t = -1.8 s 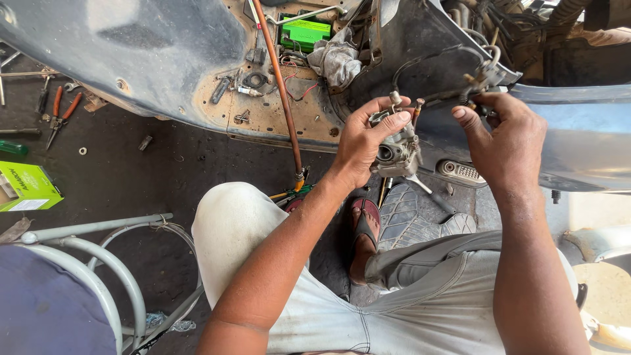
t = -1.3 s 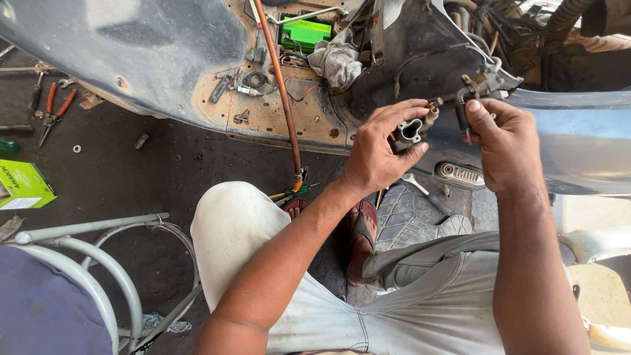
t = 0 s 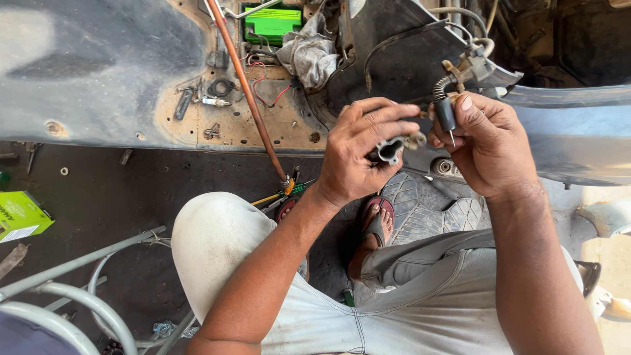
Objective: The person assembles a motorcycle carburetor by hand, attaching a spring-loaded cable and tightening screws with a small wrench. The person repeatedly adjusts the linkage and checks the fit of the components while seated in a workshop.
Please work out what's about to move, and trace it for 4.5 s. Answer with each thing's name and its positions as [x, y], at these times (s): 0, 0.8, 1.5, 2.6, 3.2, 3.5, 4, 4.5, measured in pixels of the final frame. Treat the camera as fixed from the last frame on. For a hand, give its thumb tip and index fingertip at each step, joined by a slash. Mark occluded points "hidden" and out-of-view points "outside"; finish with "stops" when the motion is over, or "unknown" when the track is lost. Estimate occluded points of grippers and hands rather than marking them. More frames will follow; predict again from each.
metal carburetor body: [390, 149] [399, 157] [389, 145] [402, 129] [416, 120] [417, 144] [385, 154] [357, 156]
throttle cable assembly with cap, spring and slide: [463, 75] [465, 81] [527, 41] [435, 59] [449, 75] [446, 85] [446, 65] [446, 65]
small thin coil spring: hidden hidden hidden hidden hidden hidden [496, 99] [442, 140]
left hand: [400, 150]/[414, 128] [403, 166]/[417, 142] [393, 153]/[403, 128] [417, 138]/[427, 112] [449, 130]/[448, 53] [436, 152]/[429, 67] [398, 170]/[382, 104] [368, 172]/[361, 136]
right hand: [467, 98]/[449, 130] [436, 102]/[466, 98] [527, 16]/[538, 60] [447, 35]/[445, 65] [476, 54]/[466, 79] [458, 106]/[463, 85] [502, 110]/[486, 91] [441, 151]/[459, 116]

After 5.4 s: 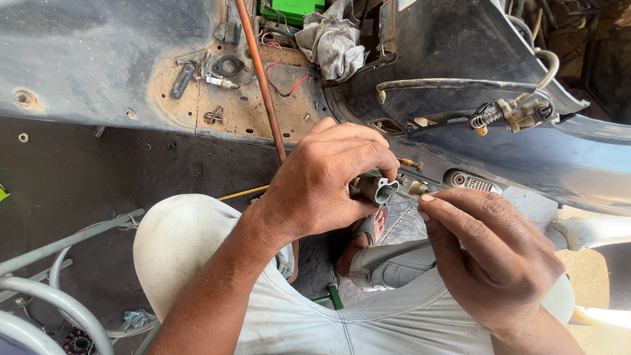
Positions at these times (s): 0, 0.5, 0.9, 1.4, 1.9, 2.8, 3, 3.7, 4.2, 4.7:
metal carburetor body: [379, 188] [382, 186] [380, 183] [379, 181] [381, 180] [385, 175] [386, 183] [400, 172] [398, 181] [424, 200]
small thin coil spring: [405, 195] [398, 187] [394, 181] [391, 177] [394, 177] hidden hidden hidden hidden hidden
black smartphone in a case: hidden hidden hidden hidden hidden hidden hidden [373, 352] outside outside
left hand: [382, 203]/[387, 175] [384, 202]/[388, 169] [380, 197]/[386, 168] [381, 195]/[386, 167] [381, 190]/[385, 163] [388, 182]/[390, 158] [395, 191]/[394, 172] [428, 190]/[425, 151] [434, 200]/[430, 161] [460, 217]/[462, 183]
right hand: [429, 206]/[433, 197] [418, 206]/[411, 185] [415, 206]/[404, 183] [399, 192]/[400, 172] [401, 192]/[403, 176] outside outside outside/[357, 282] outside/[330, 316] outside/[275, 350]

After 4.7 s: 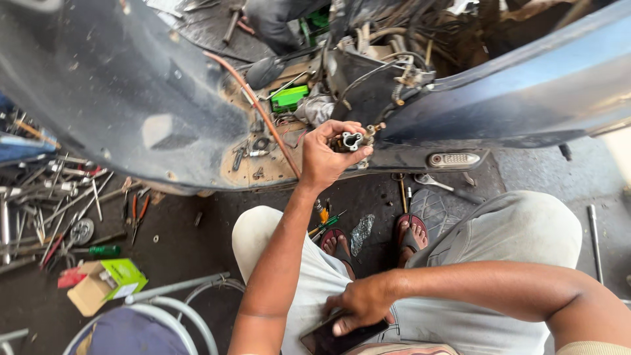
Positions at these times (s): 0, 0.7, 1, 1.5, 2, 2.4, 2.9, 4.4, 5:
metal carburetor body: [352, 142] [358, 141] [355, 141] [352, 140] [352, 137] [359, 138] [365, 136] [371, 138] [379, 132]
throttle cable assembly with cap, spring and slide: [408, 78] [408, 78] [408, 78] [408, 78] [408, 78] [408, 78] [404, 77] [404, 70] [399, 89]
black smartphone in a case: [340, 333] [330, 344] [328, 345] [325, 344] [350, 326] stops
left hand: [377, 145]/[364, 126] [380, 146]/[367, 128] [375, 146]/[363, 127] [372, 143]/[359, 127] [373, 137]/[362, 122] [380, 139]/[368, 124] [387, 139]/[374, 126] [390, 148]/[387, 121] [392, 142]/[388, 118]
right hand: [340, 332]/[331, 314] [341, 354]/[316, 334] [341, 351]/[318, 335] [347, 344]/[318, 319] [397, 147]/[393, 142] [415, 99]/[428, 69] [396, 77]/[402, 46] [388, 78]/[402, 44] [388, 98]/[397, 58]

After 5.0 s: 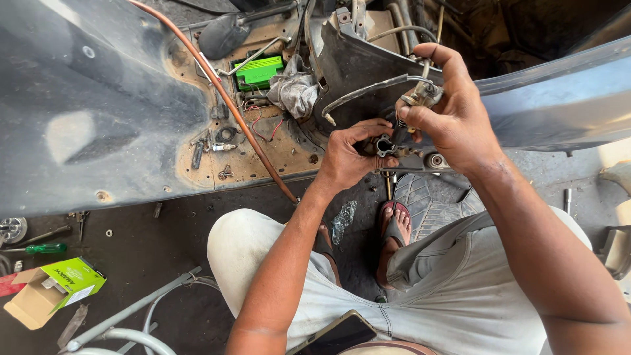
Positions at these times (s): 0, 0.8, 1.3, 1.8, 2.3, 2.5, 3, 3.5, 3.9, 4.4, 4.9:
metal carburetor body: [384, 147] [377, 144] [374, 140] [370, 134] [371, 134] [370, 134] [378, 135] [382, 140] stops
throttle cable assembly with cap, spring and slide: [418, 99] [415, 103] [414, 100] [411, 102] [410, 102] [409, 105] [406, 103] [405, 105] stops
left hand: [401, 163]/[396, 128] [393, 161]/[389, 133] [389, 156]/[385, 123] [384, 144]/[377, 120] [388, 146]/[380, 119] [389, 144]/[379, 117] [398, 147]/[388, 114] [404, 154]/[394, 126] [410, 152]/[397, 123] stops
right hand: [403, 112]/[419, 52] [401, 122]/[401, 59] [397, 121]/[392, 61] [395, 125]/[389, 65] [393, 124]/[386, 65] [393, 126]/[390, 67] [390, 122]/[387, 67] [392, 123]/[388, 74] [390, 126]/[384, 85] [390, 129]/[382, 90] [405, 139]/[384, 83]

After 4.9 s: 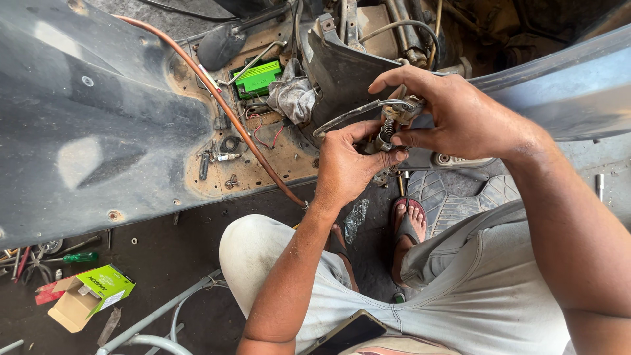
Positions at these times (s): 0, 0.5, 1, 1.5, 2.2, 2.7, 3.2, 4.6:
metal carburetor body: [383, 144] [383, 144] [381, 142] [389, 141] [390, 145] [394, 146] [408, 156] [419, 155]
throttle cable assembly with cap, spring and slide: [397, 112] [398, 113] [397, 113] [403, 111] [405, 112] [407, 113] [414, 111] [433, 103]
left hand: [407, 156]/[395, 124] [408, 153]/[398, 128] [404, 150]/[389, 120] [410, 145]/[391, 116] [413, 151]/[395, 120] [411, 154]/[396, 122] [411, 152]/[414, 123] [420, 147]/[426, 113]
right hand: [399, 143]/[372, 88] [400, 133]/[370, 91] [412, 141]/[397, 67] [416, 137]/[434, 54] [421, 139]/[425, 65] [419, 143]/[420, 64] [421, 136]/[428, 64] [435, 122]/[439, 54]

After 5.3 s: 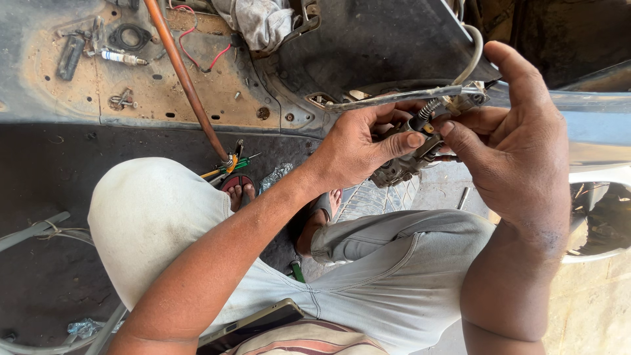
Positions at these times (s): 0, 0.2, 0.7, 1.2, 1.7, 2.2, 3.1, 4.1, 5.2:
metal carburetor body: [404, 156] [407, 154] [408, 154] [409, 155] [411, 153] [416, 136] [400, 103] [395, 101] [372, 109]
throttle cable assembly with cap, spring and slide: [452, 102] [453, 100] [455, 100] [456, 101] [459, 100] [465, 64] [454, 32] [418, 57] [397, 70]
left hand: [417, 145]/[424, 110] [417, 144]/[422, 103] [420, 143]/[423, 104] [422, 147]/[427, 105] [424, 144]/[427, 104] [432, 118]/[422, 83] [419, 79]/[410, 55] [391, 95]/[395, 77] [374, 93]/[381, 73]
right hand: [447, 122]/[492, 44] [450, 122]/[494, 46] [438, 127]/[493, 46] [445, 128]/[495, 50] [442, 114]/[491, 36] [453, 103]/outside [457, 80]/outside [380, 129]/[463, 53] [357, 120]/[376, 104]

